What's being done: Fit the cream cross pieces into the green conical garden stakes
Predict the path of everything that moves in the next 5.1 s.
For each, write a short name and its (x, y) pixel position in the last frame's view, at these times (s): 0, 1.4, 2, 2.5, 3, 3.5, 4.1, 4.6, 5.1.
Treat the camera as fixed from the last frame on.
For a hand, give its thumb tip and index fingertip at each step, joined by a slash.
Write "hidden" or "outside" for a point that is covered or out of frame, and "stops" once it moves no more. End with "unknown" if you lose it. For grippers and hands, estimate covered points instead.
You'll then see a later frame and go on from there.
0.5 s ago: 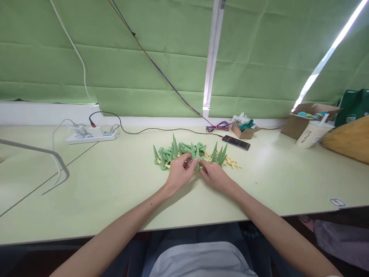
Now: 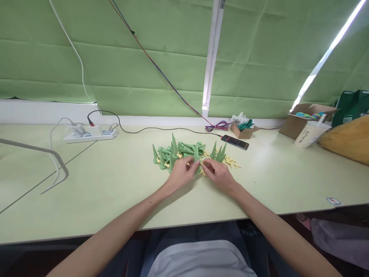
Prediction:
left hand: (200, 162)/(192, 170) (199, 166)/(192, 172) (199, 167)/(196, 163) (202, 167)/(200, 168) (202, 166)/(201, 171) (200, 166)/(200, 171) (200, 166)/(202, 168) (197, 163)/(199, 155) (197, 166)/(197, 164)

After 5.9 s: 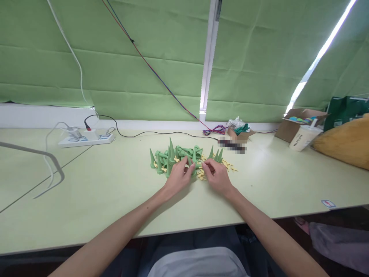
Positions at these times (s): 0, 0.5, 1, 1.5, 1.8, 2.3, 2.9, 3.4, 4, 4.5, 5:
green conical garden stake: (193, 171) (194, 170) (194, 169) (194, 165) (195, 167) (197, 167) (198, 163) (199, 168) (200, 170) (199, 167) (199, 165)
left hand: (195, 164)/(192, 169) (196, 163)/(192, 169) (197, 164)/(192, 171) (198, 167)/(195, 169) (199, 172)/(198, 168) (195, 174)/(201, 167) (196, 165)/(194, 168) (197, 164)/(193, 178) (200, 169)/(197, 176) (199, 171)/(196, 174) (196, 169)/(195, 171)

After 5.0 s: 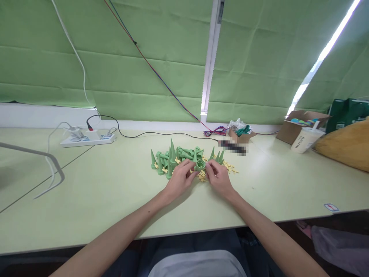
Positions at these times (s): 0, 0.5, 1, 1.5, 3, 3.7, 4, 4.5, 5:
left hand: (197, 171)/(196, 173) (198, 171)/(199, 171) (195, 171)/(200, 162) (198, 165)/(197, 177) (199, 164)/(198, 181) (205, 175)/(195, 178) (201, 175)/(204, 172) (197, 171)/(198, 166) (200, 166)/(200, 178)
right hand: (206, 165)/(206, 173) (206, 164)/(208, 175) (206, 164)/(208, 175) (205, 165)/(208, 176) (209, 164)/(210, 175) (207, 164)/(211, 178) (207, 164)/(211, 179) (208, 163)/(210, 175) (205, 166)/(208, 176)

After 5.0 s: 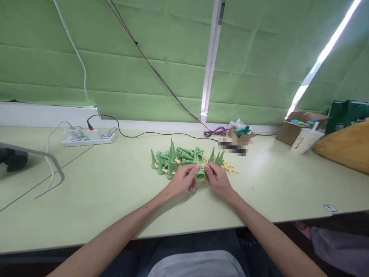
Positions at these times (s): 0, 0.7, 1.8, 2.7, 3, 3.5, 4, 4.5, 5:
left hand: (200, 166)/(200, 178) (204, 176)/(200, 178) (200, 166)/(198, 182) (205, 178)/(199, 173) (202, 176)/(202, 172) (197, 166)/(196, 175) (195, 164)/(196, 185) (198, 166)/(197, 180) (202, 172)/(195, 177)

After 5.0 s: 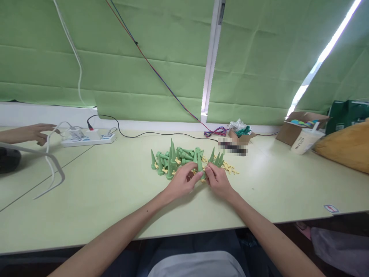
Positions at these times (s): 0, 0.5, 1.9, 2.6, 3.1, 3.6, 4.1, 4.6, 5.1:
left hand: (202, 172)/(195, 177) (202, 175)/(203, 177) (201, 166)/(198, 179) (204, 175)/(200, 170) (204, 175)/(201, 168) (202, 170)/(199, 167) (194, 161)/(199, 181) (196, 162)/(203, 185) (197, 163)/(205, 183)

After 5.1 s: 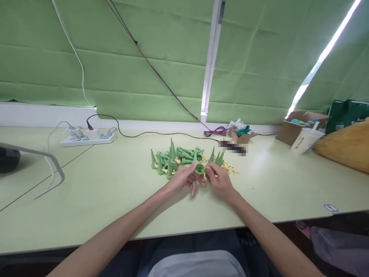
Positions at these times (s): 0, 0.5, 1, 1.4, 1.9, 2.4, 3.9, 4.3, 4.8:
left hand: (197, 163)/(205, 183) (199, 165)/(205, 181) (206, 177)/(203, 180) (206, 180)/(202, 173) (202, 176)/(204, 171) (200, 166)/(199, 181) (201, 174)/(206, 168) (200, 166)/(199, 175) (201, 166)/(200, 176)

